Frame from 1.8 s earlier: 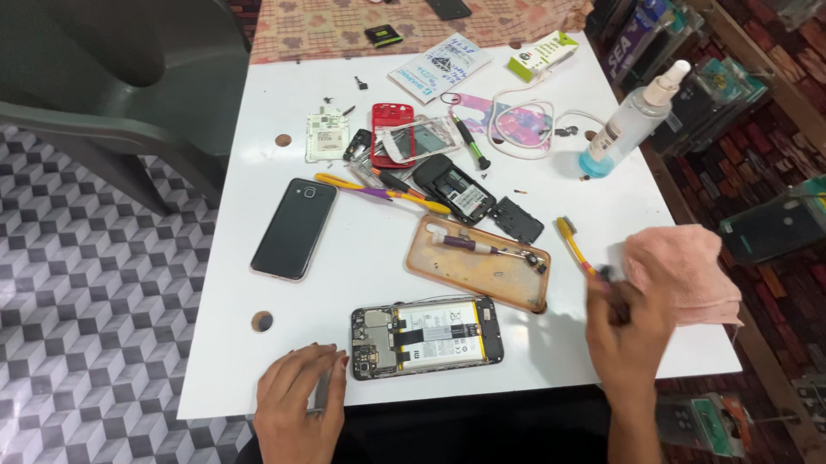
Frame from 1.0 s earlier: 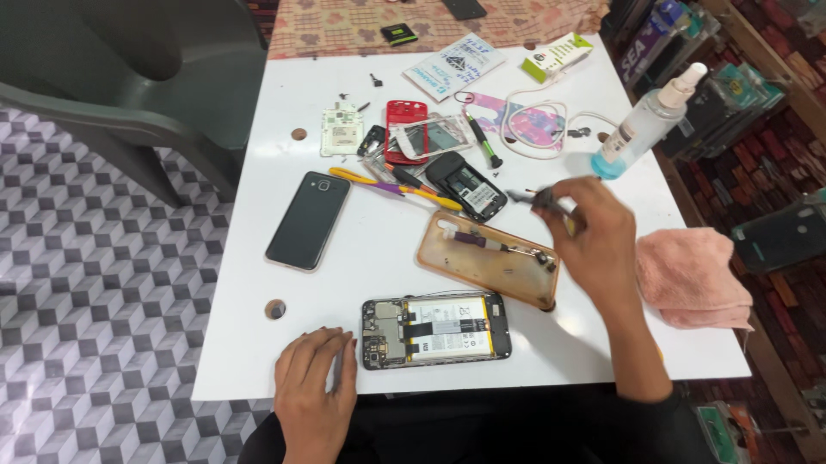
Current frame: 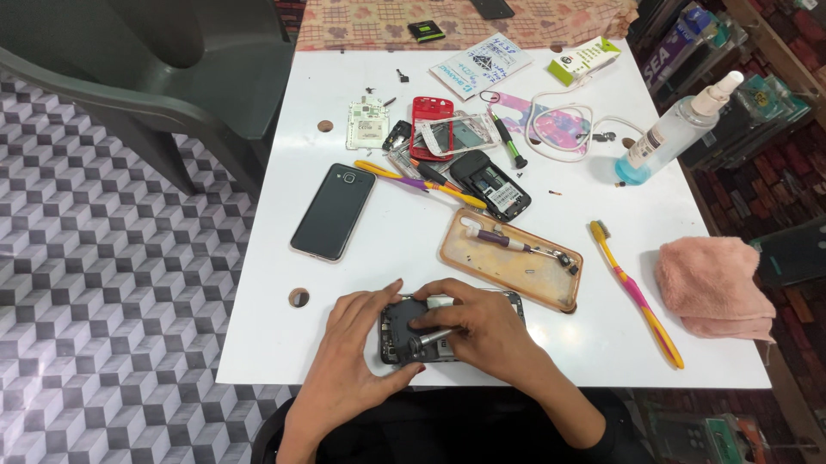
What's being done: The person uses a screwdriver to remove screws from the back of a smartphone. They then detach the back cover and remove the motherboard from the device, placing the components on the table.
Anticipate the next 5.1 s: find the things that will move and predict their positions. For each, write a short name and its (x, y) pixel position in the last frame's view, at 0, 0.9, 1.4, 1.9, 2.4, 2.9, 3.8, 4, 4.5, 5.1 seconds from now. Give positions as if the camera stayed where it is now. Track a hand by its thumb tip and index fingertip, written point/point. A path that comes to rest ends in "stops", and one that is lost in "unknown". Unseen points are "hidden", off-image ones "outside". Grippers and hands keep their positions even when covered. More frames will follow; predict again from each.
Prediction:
opened smartphone with exposed battery: (452, 327) (456, 329) (473, 337) (518, 340) stops
black motherboard cover plate: (407, 330) (405, 332) (428, 329) (473, 334) stops
silver precision screwdriver with black cap: (436, 335) (493, 400) (630, 380) (553, 271) (551, 274) (546, 340) (536, 352) stops
left hand: (416, 373)/(398, 285) (413, 359)/(403, 319) (430, 360)/(432, 321) (486, 370)/(477, 331) (485, 370)/(461, 355) (474, 369)/(448, 309) (471, 367)/(456, 314) (471, 367)/(455, 316) (471, 365)/(454, 331) (473, 367)/(461, 347)
right hand: (447, 336)/(415, 324) (491, 409)/(476, 378) (626, 380)/(606, 368) (546, 265)/(537, 261) (545, 269)/(537, 265) (546, 340)/(528, 333) (532, 351)/(518, 342) stops

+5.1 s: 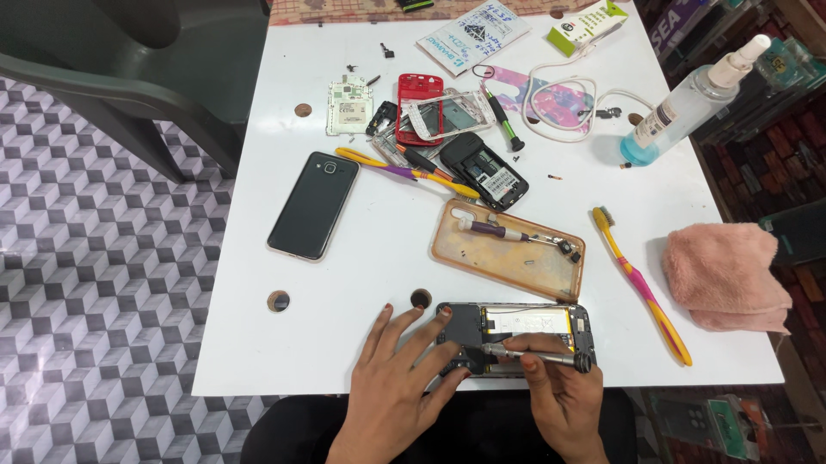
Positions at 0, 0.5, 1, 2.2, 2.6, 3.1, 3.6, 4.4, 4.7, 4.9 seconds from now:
silver precision screwdriver with black cap: (532, 354) (534, 354) (533, 354) (507, 336) (494, 333) (497, 334) (506, 337) (505, 344) (518, 348) (526, 349)
left hand: (465, 372)/(452, 351) (464, 373)/(451, 355) (465, 374)/(453, 354) (462, 372)/(448, 353) (463, 373)/(449, 350) (463, 375)/(449, 356) (463, 375)/(449, 362) (463, 375)/(446, 363) stops
right hand: (526, 356)/(513, 342) (529, 354)/(517, 341) (528, 355)/(515, 341) (494, 338)/(486, 325) (475, 335)/(479, 321) (478, 332)/(483, 320) (487, 336)/(493, 326) (486, 341)/(492, 329) (506, 349)/(511, 335) (511, 350)/(516, 339)

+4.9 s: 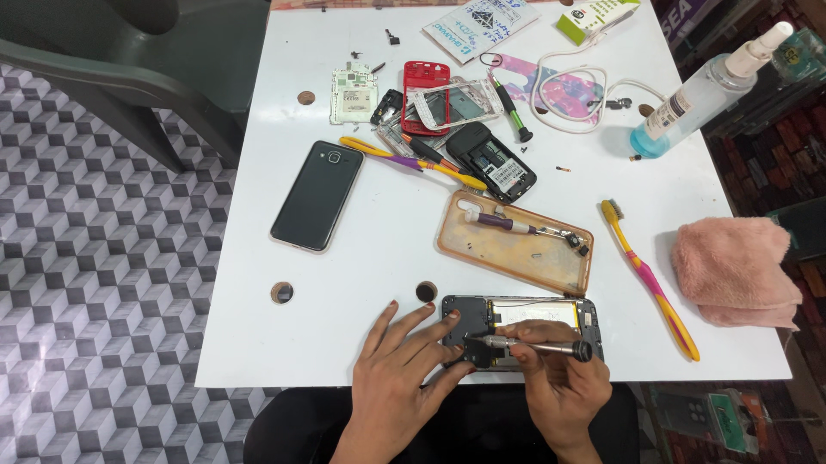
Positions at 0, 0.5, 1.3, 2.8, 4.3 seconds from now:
left hand: (468, 369)/(451, 362) (468, 370)/(449, 363) (469, 370)/(448, 363) (470, 372)/(466, 333) (469, 368)/(458, 339)

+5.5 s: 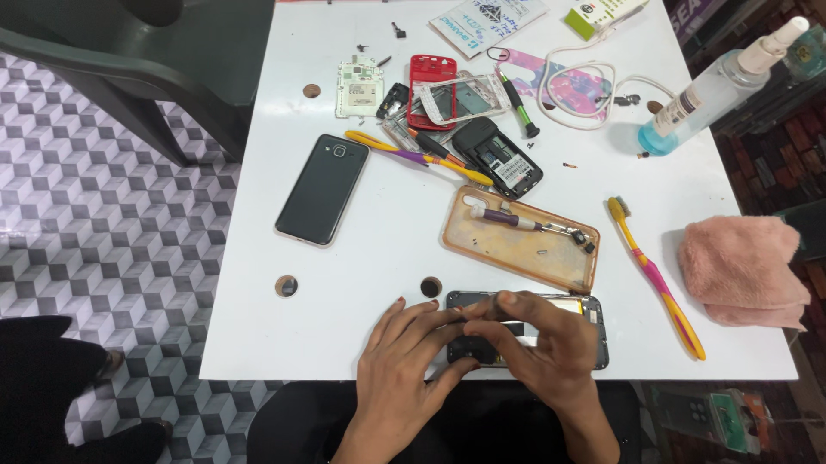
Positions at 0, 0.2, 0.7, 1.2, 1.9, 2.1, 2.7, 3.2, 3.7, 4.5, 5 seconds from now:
silver precision screwdriver with black cap: (494, 313) (480, 304) (486, 316) (476, 339) (560, 271) (522, 248) (509, 245) (530, 262) (519, 335) (510, 333) (510, 333)
left hand: (473, 365)/(460, 329) (472, 363)/(459, 327) (473, 363)/(458, 330) (470, 372)/(455, 343) (467, 368)/(452, 349) (462, 369)/(454, 354) (452, 369)/(445, 357) (454, 373)/(441, 338) (456, 376)/(448, 332) (458, 377)/(450, 339) (458, 376)/(450, 339)
right hand: (474, 328)/(504, 290) (484, 325)/(504, 282) (490, 337)/(504, 297) (477, 356)/(498, 344) (525, 271)/(603, 262) (503, 256)/(557, 239) (497, 257)/(543, 245) (517, 273)/(585, 255) (513, 343)/(575, 301) (501, 341)/(563, 300) (500, 343)/(557, 297)

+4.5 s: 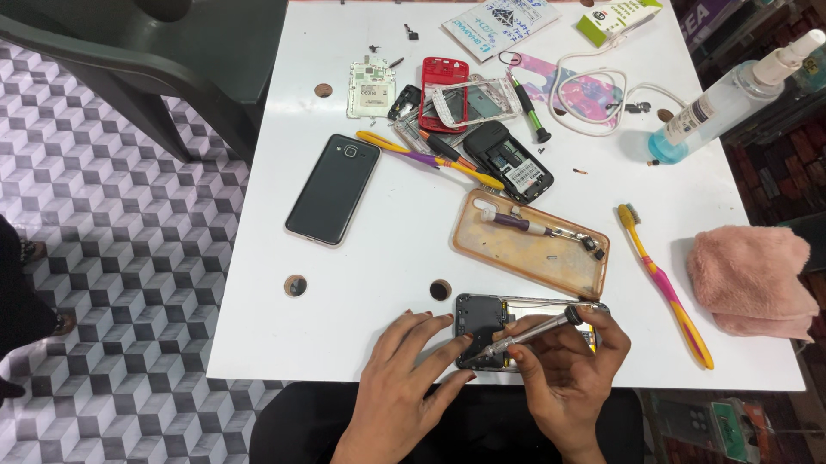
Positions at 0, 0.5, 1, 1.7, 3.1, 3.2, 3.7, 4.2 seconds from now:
silver precision screwdriver with black cap: (524, 336) (523, 336) (521, 338) (490, 353) (508, 343) (553, 300) (535, 236) (529, 239)
left hand: (469, 379)/(463, 341) (470, 379)/(463, 341) (469, 378)/(464, 340) (462, 377)/(463, 339) (470, 375)/(467, 332) (472, 374)/(470, 333) (470, 370)/(468, 332) (492, 381)/(467, 320)
right hand: (514, 345)/(578, 305) (512, 346)/(572, 301) (514, 348)/(575, 309) (458, 364)/(502, 325) (494, 361)/(537, 317) (541, 322)/(609, 278) (519, 249)/(577, 232) (514, 253)/(569, 236)

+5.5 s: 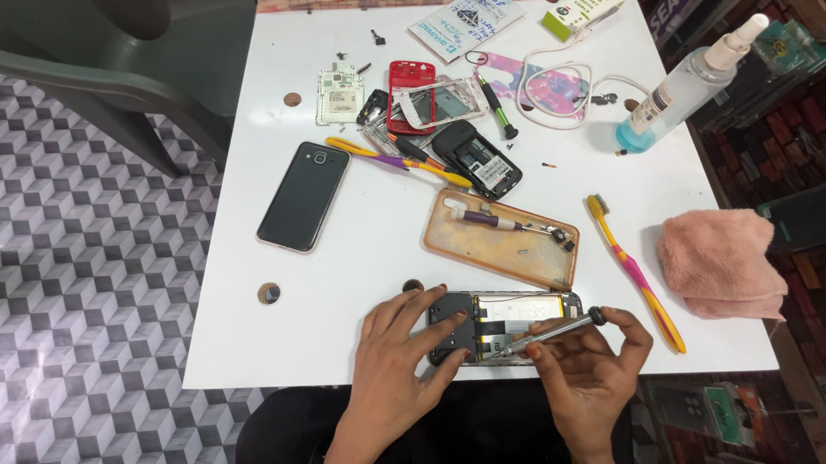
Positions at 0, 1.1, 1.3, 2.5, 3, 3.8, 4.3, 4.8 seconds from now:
silver precision screwdriver with black cap: (542, 335) (484, 374) (511, 348) (516, 238) (527, 242) (483, 264) (475, 262) (478, 258)
left hand: (461, 356)/(458, 318) (457, 362)/(458, 320) (460, 361)/(459, 320) (465, 357)/(445, 333) (465, 360)/(443, 337) (468, 379)/(447, 344) stops
right hand: (537, 343)/(599, 309) (484, 379)/(509, 361) (476, 361)/(532, 329) (501, 246)/(557, 224) (507, 254)/(569, 218) (470, 270)/(517, 210) (464, 267)/(511, 207) (465, 264)/(514, 204)

